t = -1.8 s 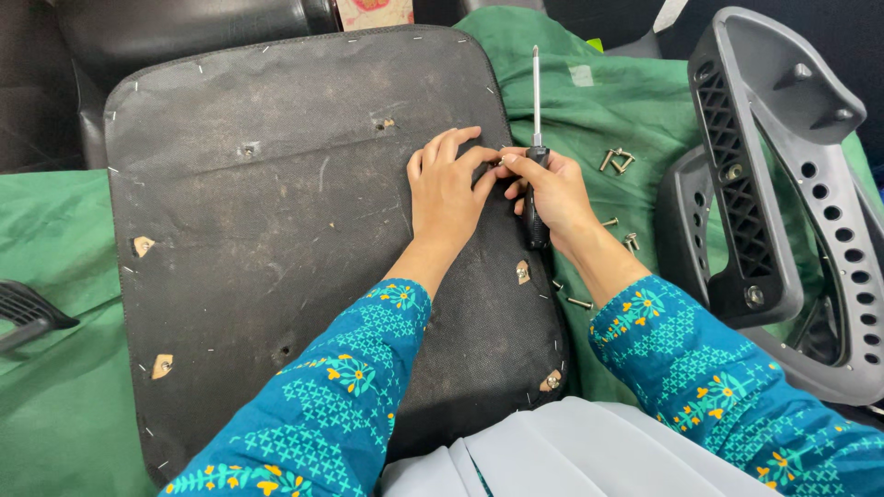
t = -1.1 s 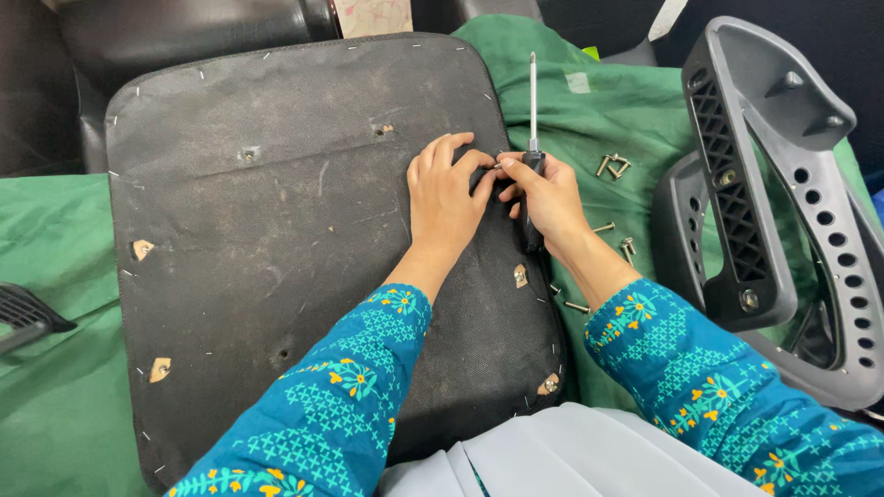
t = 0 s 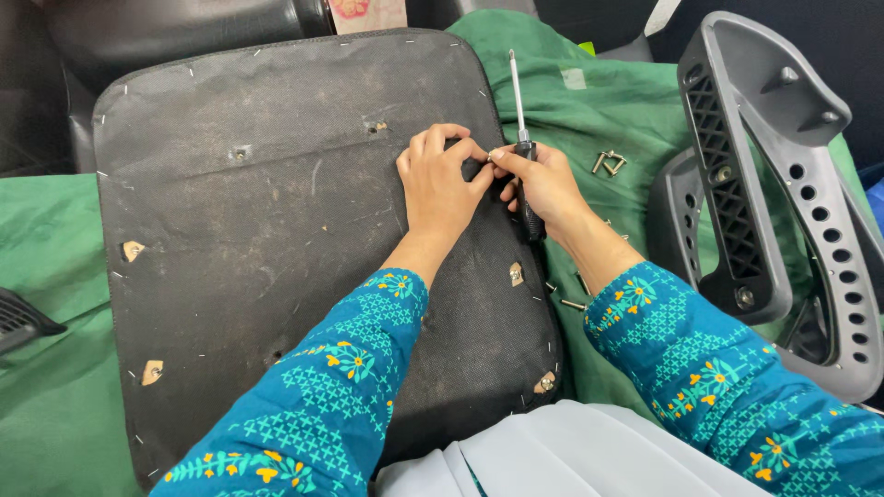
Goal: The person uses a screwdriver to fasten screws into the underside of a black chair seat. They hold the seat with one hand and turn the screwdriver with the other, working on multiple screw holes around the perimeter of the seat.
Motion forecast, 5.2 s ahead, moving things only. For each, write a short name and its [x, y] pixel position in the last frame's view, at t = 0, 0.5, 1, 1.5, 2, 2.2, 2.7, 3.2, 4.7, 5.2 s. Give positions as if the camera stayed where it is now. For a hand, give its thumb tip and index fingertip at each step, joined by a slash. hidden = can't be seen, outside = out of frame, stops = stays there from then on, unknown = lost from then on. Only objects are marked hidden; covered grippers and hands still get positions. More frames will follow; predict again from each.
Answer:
black-handled screwdriver: [525, 149] [523, 162] [570, 103] [561, 109] [538, 119] [532, 143] [535, 160] [536, 165] [567, 97] [555, 104]
left hand: [490, 166]/[478, 163] [487, 167]/[478, 164] [484, 171]/[478, 164] [484, 173]/[478, 166] [489, 174]/[483, 166] [489, 172]/[487, 164] [483, 167]/[497, 156] [481, 163]/[484, 148] stops
right hand: [498, 153]/[496, 160] [508, 183]/[527, 133] [565, 98]/[611, 35] [548, 105]/[589, 43] [544, 91]/[540, 32] [536, 117]/[526, 87] [519, 136]/[529, 102] [523, 141]/[531, 110] [567, 99]/[603, 27] [559, 99]/[595, 34]

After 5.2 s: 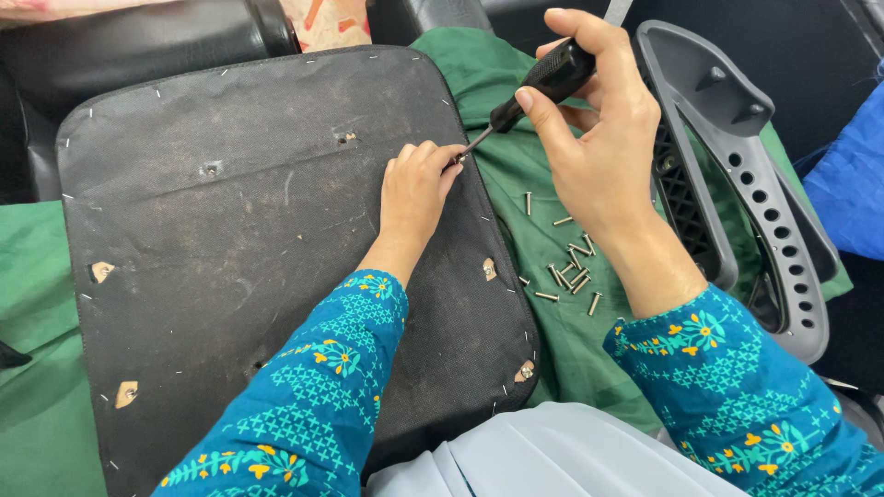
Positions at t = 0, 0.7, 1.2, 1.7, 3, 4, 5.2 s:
black-handled screwdriver: [525, 99] [502, 79] [512, 84] [504, 88] [501, 93] [485, 98] [495, 82]
right hand: [529, 95]/[559, 30] [509, 42]/outside [513, 47]/[519, 4] [521, 69]/[506, 17] [511, 52]/[501, 31] [489, 62]/[479, 15] [514, 47]/[490, 3]

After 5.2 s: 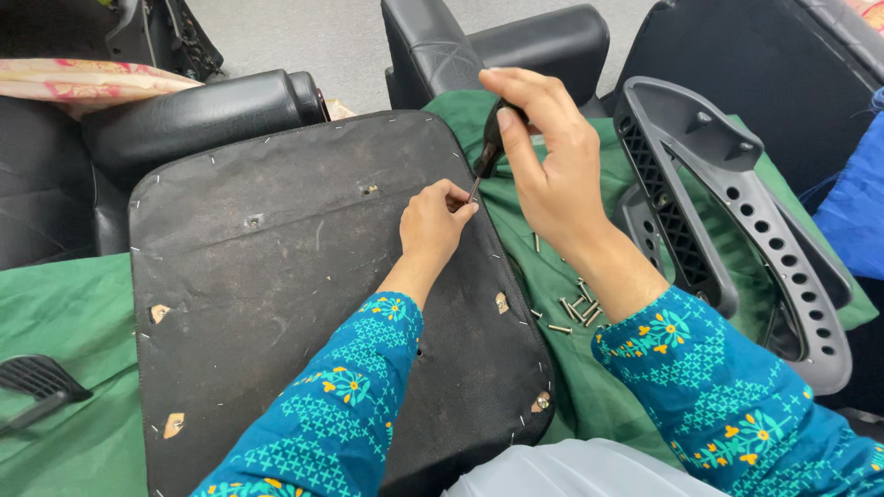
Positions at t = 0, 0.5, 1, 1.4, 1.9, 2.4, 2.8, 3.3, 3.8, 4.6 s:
black-handled screwdriver: [493, 145] [482, 153] stops
right hand: [507, 116]/[485, 83] [483, 115]/[471, 86] [482, 117]/[471, 87] [493, 114]/[474, 84] [477, 119]/[468, 88] [487, 113]/[478, 80] [488, 113]/[473, 81] [480, 115]/[470, 84] [485, 117]/[477, 85] [491, 110]/[473, 81]

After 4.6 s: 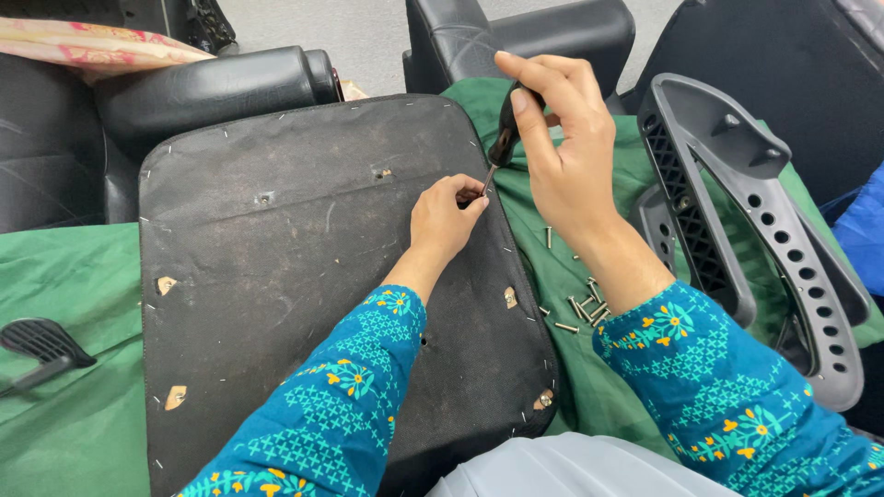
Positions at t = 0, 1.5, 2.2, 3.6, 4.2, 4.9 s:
left hand: [483, 199]/[479, 192] [482, 226]/[473, 191] unknown
right hand: [519, 93]/[503, 62] [510, 97]/[494, 53] [515, 97]/[500, 66] [508, 94]/[495, 66] [510, 91]/[499, 64] [528, 94]/[509, 43]

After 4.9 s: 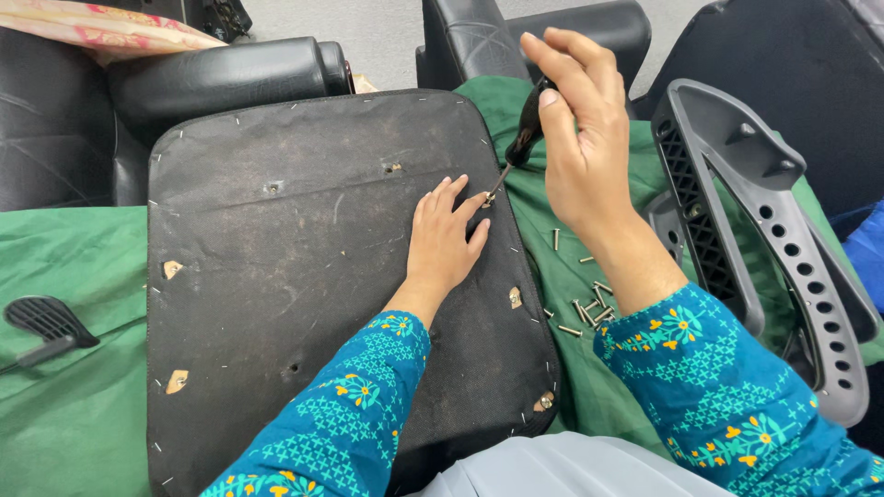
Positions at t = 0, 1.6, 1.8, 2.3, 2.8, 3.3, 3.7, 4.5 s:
right hand: [543, 92]/[526, 41] [541, 97]/[520, 51] [525, 93]/[518, 46] [537, 92]/[526, 47] [543, 88]/[529, 48] [544, 88]/[529, 45] [551, 98]/[532, 53] [519, 93]/[507, 58]

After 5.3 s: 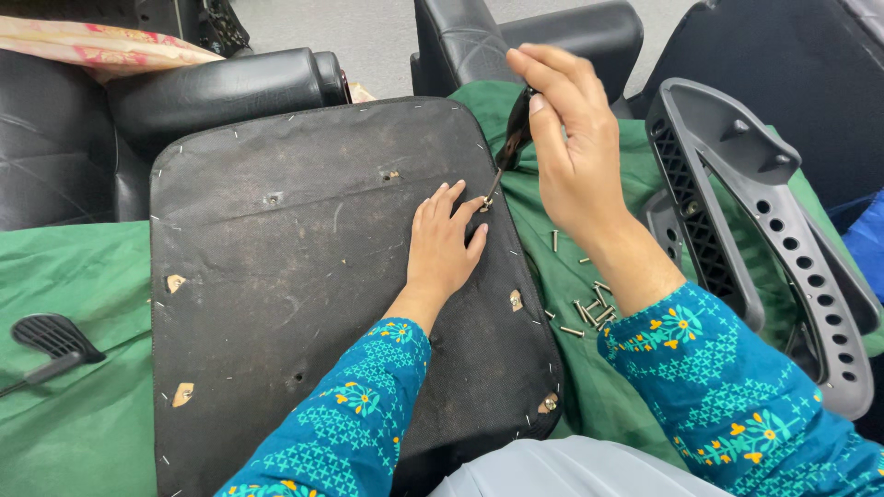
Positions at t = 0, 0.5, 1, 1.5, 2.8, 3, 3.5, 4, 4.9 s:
black-handled screwdriver: [514, 141] [520, 143] [515, 152] [516, 156] [521, 155] [523, 153] [523, 154] [522, 156] [513, 162]
left hand: [484, 228]/[479, 197] [477, 243]/[470, 206] [464, 255]/[457, 216] [461, 259]/[451, 220] unknown
right hand: [535, 99]/[512, 59] [534, 85]/[517, 52] [523, 101]/[510, 74] [520, 106]/[510, 72] [523, 107]/[511, 80] [533, 97]/[520, 57] [534, 99]/[517, 59] [531, 106]/[512, 65] [512, 112]/[497, 97]

